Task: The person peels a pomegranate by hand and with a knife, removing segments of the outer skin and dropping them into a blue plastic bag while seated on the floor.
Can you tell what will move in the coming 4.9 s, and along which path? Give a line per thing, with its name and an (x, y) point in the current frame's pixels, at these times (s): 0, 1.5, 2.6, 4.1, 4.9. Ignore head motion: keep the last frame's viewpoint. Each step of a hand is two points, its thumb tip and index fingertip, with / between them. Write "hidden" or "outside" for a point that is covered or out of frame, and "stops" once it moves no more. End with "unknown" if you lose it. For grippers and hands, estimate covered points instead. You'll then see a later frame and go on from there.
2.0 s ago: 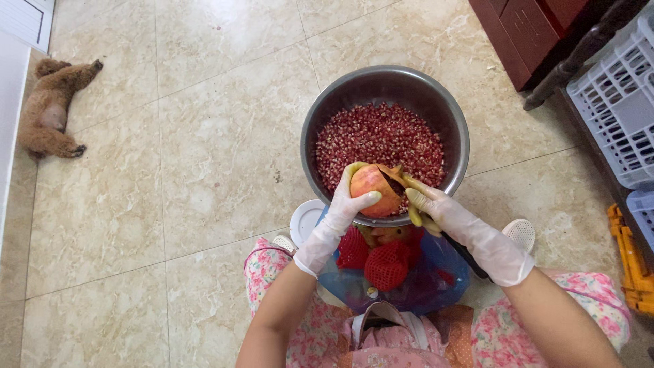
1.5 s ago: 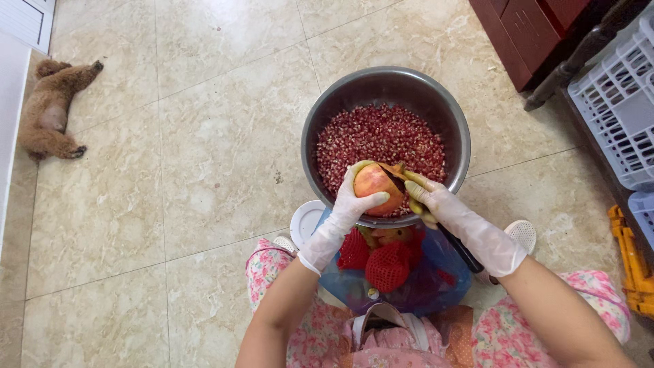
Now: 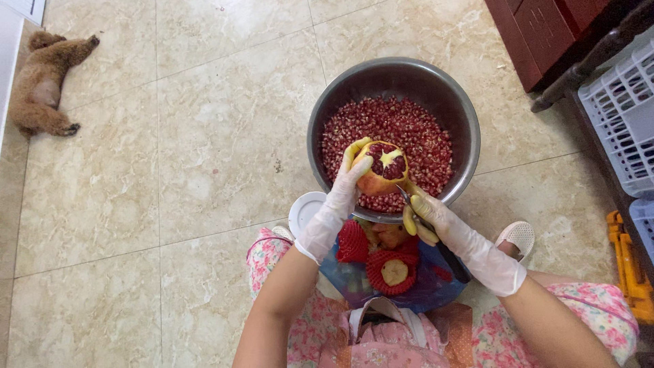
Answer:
red-yellow pomegranate: (381, 168) (371, 176) (363, 168) (374, 180) (377, 167)
black-handled knife: (429, 229) hidden (448, 234) hidden (427, 237)
left hand: (367, 160)/(365, 140) (385, 169)/(356, 156) (348, 156)/(345, 149) (358, 161)/(379, 164) (382, 171)/(364, 150)
right hand: (422, 197)/(399, 180) (390, 194)/(392, 172) (431, 194)/(419, 212) (407, 211)/(402, 178) (402, 198)/(391, 182)

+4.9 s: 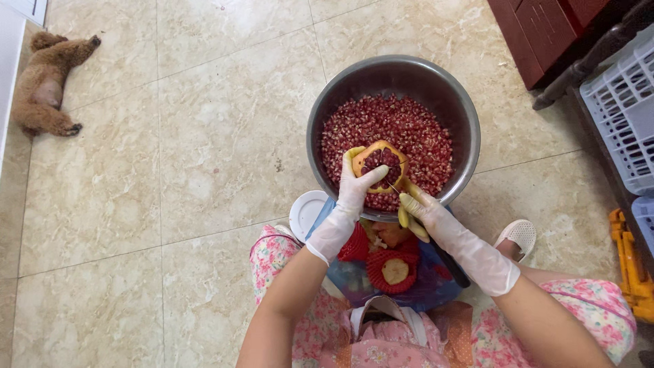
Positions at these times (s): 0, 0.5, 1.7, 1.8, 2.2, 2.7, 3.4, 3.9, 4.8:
black-handled knife: (429, 236) (405, 196) (431, 230) (431, 229) (416, 195) (432, 235) hidden hidden (426, 241)
left hand: (384, 170)/(365, 149) (359, 158)/(383, 164) (384, 172)/(367, 146) (381, 169)/(368, 144) (363, 159)/(393, 167) (375, 166)/(366, 150) (378, 161)/(368, 147) (360, 154)/(385, 160) (379, 165)/(359, 150)
right hand: (403, 197)/(393, 181) (406, 205)/(406, 172) (404, 195)/(401, 174) (403, 195)/(399, 172) (410, 205)/(409, 171) (406, 197)/(398, 197) (402, 196)/(401, 170) (412, 205)/(408, 171) (396, 196)/(395, 174)

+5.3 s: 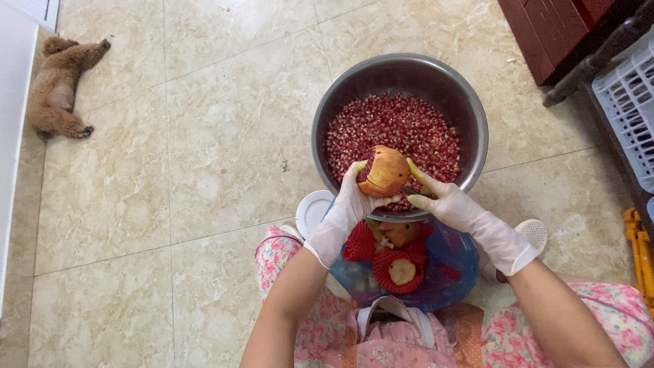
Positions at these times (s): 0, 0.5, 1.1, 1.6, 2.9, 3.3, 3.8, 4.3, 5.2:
red-yellow pomegranate: (383, 172) (388, 162) (387, 166) (393, 162) (395, 158) (396, 171) (390, 171) (389, 139) (392, 140)
black-handled knife: (420, 194) (409, 207) (426, 194) (434, 204) (463, 168) (486, 173) (460, 172) (429, 177) (433, 177)
left hand: (365, 160)/(388, 164) (392, 167)/(370, 143) (372, 145)/(379, 143) (366, 143)/(379, 144) (372, 162)/(369, 138) (397, 186)/(380, 154) (394, 180)/(375, 153) (390, 141)/(387, 141) (385, 144)/(399, 140)
right hand: (412, 199)/(411, 161) (401, 144)/(398, 155) (393, 159)/(402, 143) (420, 151)/(406, 164) (454, 161)/(454, 140) (514, 143)/(486, 150) (452, 182)/(443, 164) (426, 188)/(435, 160) (418, 201)/(412, 192)

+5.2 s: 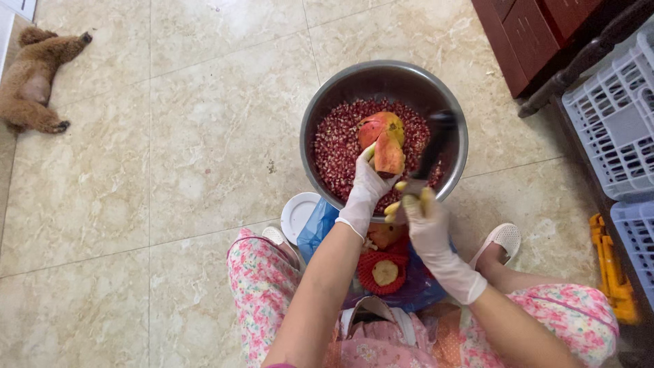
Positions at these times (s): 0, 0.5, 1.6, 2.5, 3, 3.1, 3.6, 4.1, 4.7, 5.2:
red-yellow pomegranate: (381, 139) (382, 134) (343, 126) (295, 93) (374, 139) (374, 138) (383, 142) (384, 134) (390, 144) (383, 143)
black-handled knife: (421, 174) (415, 157) (357, 172) (318, 152) (390, 177) (389, 177) (391, 173) (444, 124) (407, 168) (455, 150)
left hand: (374, 143)/(388, 139) (374, 145)/(388, 142) (334, 137)/(350, 135) (286, 113)/(298, 106) (365, 146)/(379, 144) (370, 142)/(381, 142) (367, 142)/(383, 142) (373, 135)/(378, 133) (389, 157)/(388, 140) (376, 139)/(391, 138)
right hand: (406, 197)/(400, 189) (420, 194)/(412, 195) (363, 194)/(359, 195) (326, 175)/(324, 181) (394, 200)/(389, 204) (398, 198)/(393, 202) (394, 195)/(388, 200) (443, 171)/(432, 171) (410, 186)/(404, 193) (429, 187)/(421, 189)

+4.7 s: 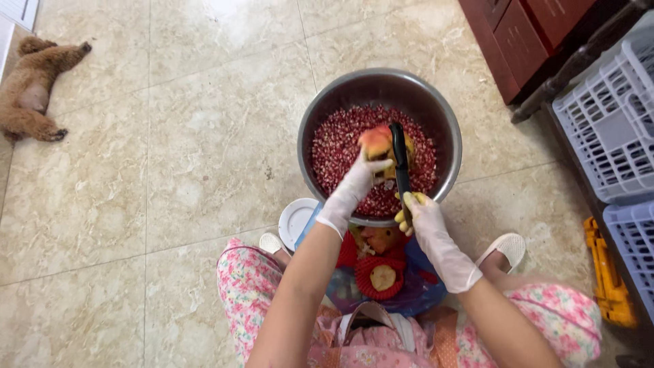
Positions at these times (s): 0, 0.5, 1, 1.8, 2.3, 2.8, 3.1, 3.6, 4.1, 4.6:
black-handled knife: (403, 172) (449, 153) (400, 168) (396, 180) (400, 177) (410, 167) (407, 168) (400, 186) (397, 192) (404, 186)
left hand: (385, 161)/(384, 144) (372, 144)/(386, 142) (370, 146)/(384, 140) (377, 143)/(392, 142) (372, 152)/(389, 151) (369, 158)/(383, 153) (372, 163)/(383, 158) (371, 160)/(383, 154) (379, 167)/(385, 159) (387, 170)/(385, 160)
right hand: (406, 189)/(400, 196) (424, 190)/(417, 192) (408, 205)/(403, 205) (400, 201)/(394, 202) (399, 201)/(395, 201) (407, 209)/(402, 204) (407, 212)/(399, 209) (409, 209)/(402, 209) (404, 211)/(398, 214) (414, 208)/(407, 209)

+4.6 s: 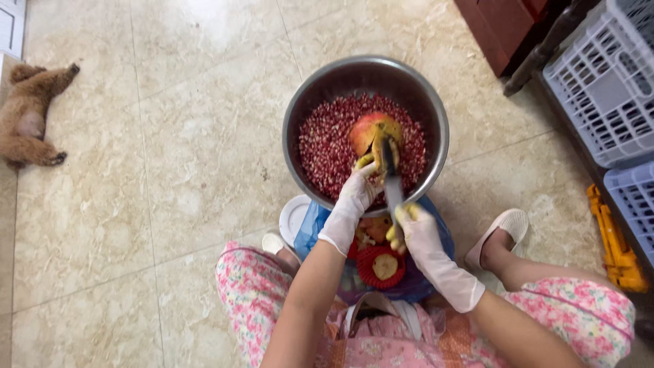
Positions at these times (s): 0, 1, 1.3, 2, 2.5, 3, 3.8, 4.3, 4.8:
red-yellow pomegranate: (375, 139) (375, 138) (373, 140) (375, 138) (375, 132) (364, 141) (360, 144) (363, 138) (363, 140)
black-handled knife: (391, 181) (394, 177) (395, 177) (421, 149) (391, 177) (454, 138) (375, 170) (401, 151) (380, 174)
left hand: (377, 165)/(374, 154) (374, 158)/(379, 152) (367, 156)/(374, 153) (366, 148)/(375, 145) (369, 149)/(379, 143) (353, 135)/(358, 133) (352, 144)/(364, 140) stops
right hand: (403, 202)/(398, 204) (407, 202)/(397, 204) (409, 201)/(399, 205) (420, 197)/(410, 193) (398, 199)/(393, 203) (418, 177)/(410, 177) (388, 188)/(383, 197) (396, 200)/(390, 201) (395, 199)/(389, 198)

